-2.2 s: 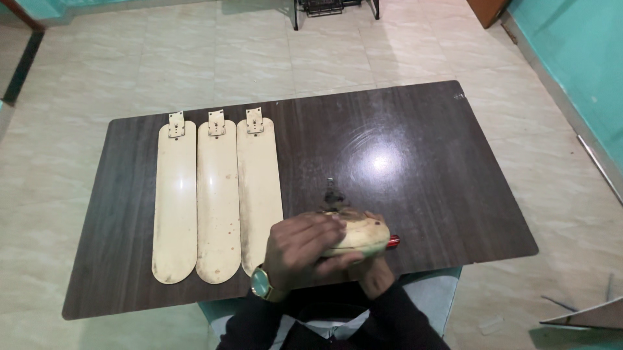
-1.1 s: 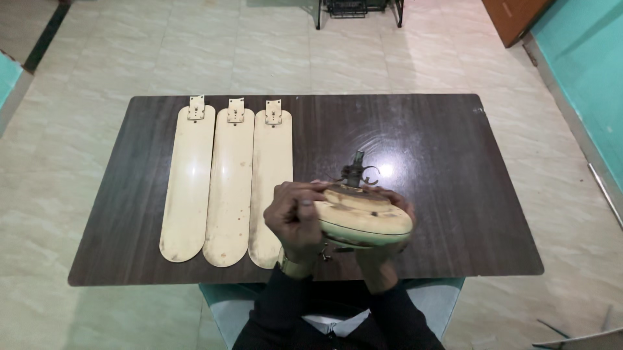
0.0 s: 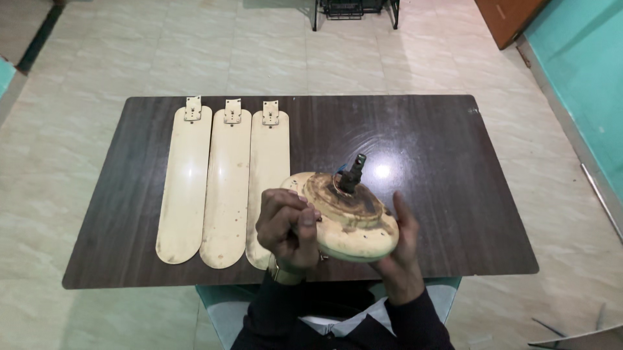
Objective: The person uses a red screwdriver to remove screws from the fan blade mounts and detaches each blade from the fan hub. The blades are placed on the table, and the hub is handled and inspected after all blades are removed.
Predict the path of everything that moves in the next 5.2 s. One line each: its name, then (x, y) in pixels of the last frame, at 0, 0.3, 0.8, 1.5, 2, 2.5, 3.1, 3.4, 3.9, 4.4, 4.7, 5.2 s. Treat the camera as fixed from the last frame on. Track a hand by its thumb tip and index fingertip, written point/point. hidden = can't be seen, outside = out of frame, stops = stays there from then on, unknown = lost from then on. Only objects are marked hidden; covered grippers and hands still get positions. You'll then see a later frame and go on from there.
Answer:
cream ceiling fan motor hub: (341, 216) (344, 224) (356, 227) (371, 226) (363, 229) (352, 239) (351, 224) (352, 225) (355, 223) (360, 219) (353, 218) (349, 220)
left hand: (309, 215)/(310, 224) (275, 226)/(284, 189) (278, 228)/(310, 189) (284, 215)/(321, 198) (293, 234)/(325, 211) (284, 264)/(310, 231) (297, 235)/(317, 214) (312, 228)/(318, 207) (351, 214)/(351, 195) (411, 241)/(376, 180) (335, 216)/(321, 191) (287, 212)/(302, 193)
right hand: (395, 202)/(357, 195) (397, 217)/(371, 192) (424, 202)/(386, 192) (438, 192)/(392, 182) (411, 176)/(387, 173) (391, 163)/(370, 176) (418, 193)/(365, 188) (412, 223)/(376, 199) (415, 223)/(377, 197) (416, 225)/(380, 190) (415, 222)/(380, 190) (409, 221)/(372, 196)

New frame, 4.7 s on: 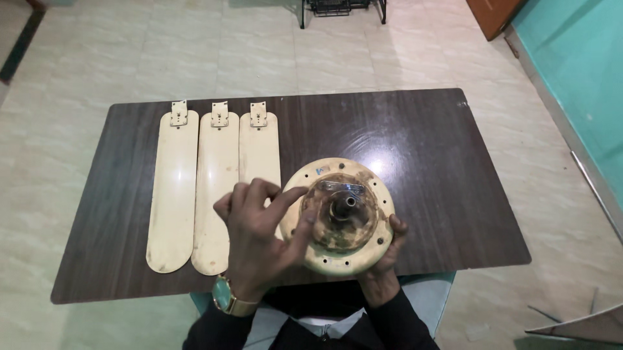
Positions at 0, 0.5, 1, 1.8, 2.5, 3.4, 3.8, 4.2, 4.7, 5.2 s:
cream ceiling fan motor hub: (338, 217) (333, 219) (330, 212) (319, 173) (321, 175) (321, 143) (322, 144) (321, 144) (321, 143) (318, 150)
left hand: (315, 217)/(300, 191) (269, 214)/(286, 194) (277, 204)/(295, 193) (289, 166)/(291, 166) (292, 169)/(293, 156) (294, 137)/(292, 127) (295, 139)/(291, 129) (292, 139)/(290, 129) (293, 144)/(289, 133) (287, 150)/(284, 141)
right hand: (399, 218)/(363, 187) (393, 217)/(356, 194) (384, 200)/(351, 185) (353, 164)/(346, 164) (348, 169)/(348, 156) (346, 138)/(345, 126) (347, 139)/(346, 128) (347, 139)/(345, 127) (350, 153)/(355, 144) (349, 152)/(350, 141)

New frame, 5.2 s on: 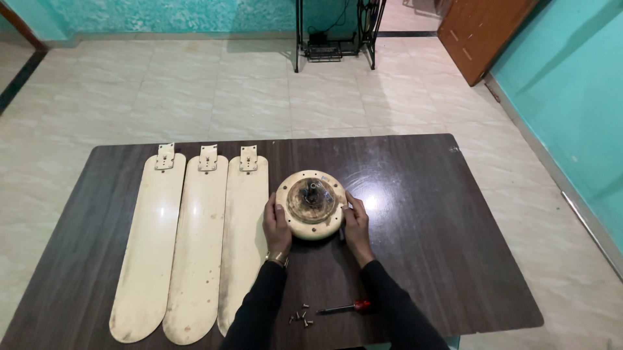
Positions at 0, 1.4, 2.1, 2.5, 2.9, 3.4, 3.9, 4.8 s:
cream ceiling fan motor hub: (311, 204) (309, 204) (311, 202) (311, 201) (309, 201) (301, 220) stops
left hand: (278, 204)/(275, 192) (280, 203)/(272, 191) (280, 203)/(274, 190) (280, 202)/(274, 190) (272, 210)/(272, 200) (269, 316)/(263, 301) (267, 329)/(231, 308) (269, 317)/(234, 284)
right hand: (346, 205)/(346, 192) (338, 205)/(344, 191) (340, 204)/(346, 191) (341, 204)/(346, 191) (349, 208)/(353, 196) (298, 336)/(298, 325) (303, 342)/(304, 329) (299, 340)/(301, 323)

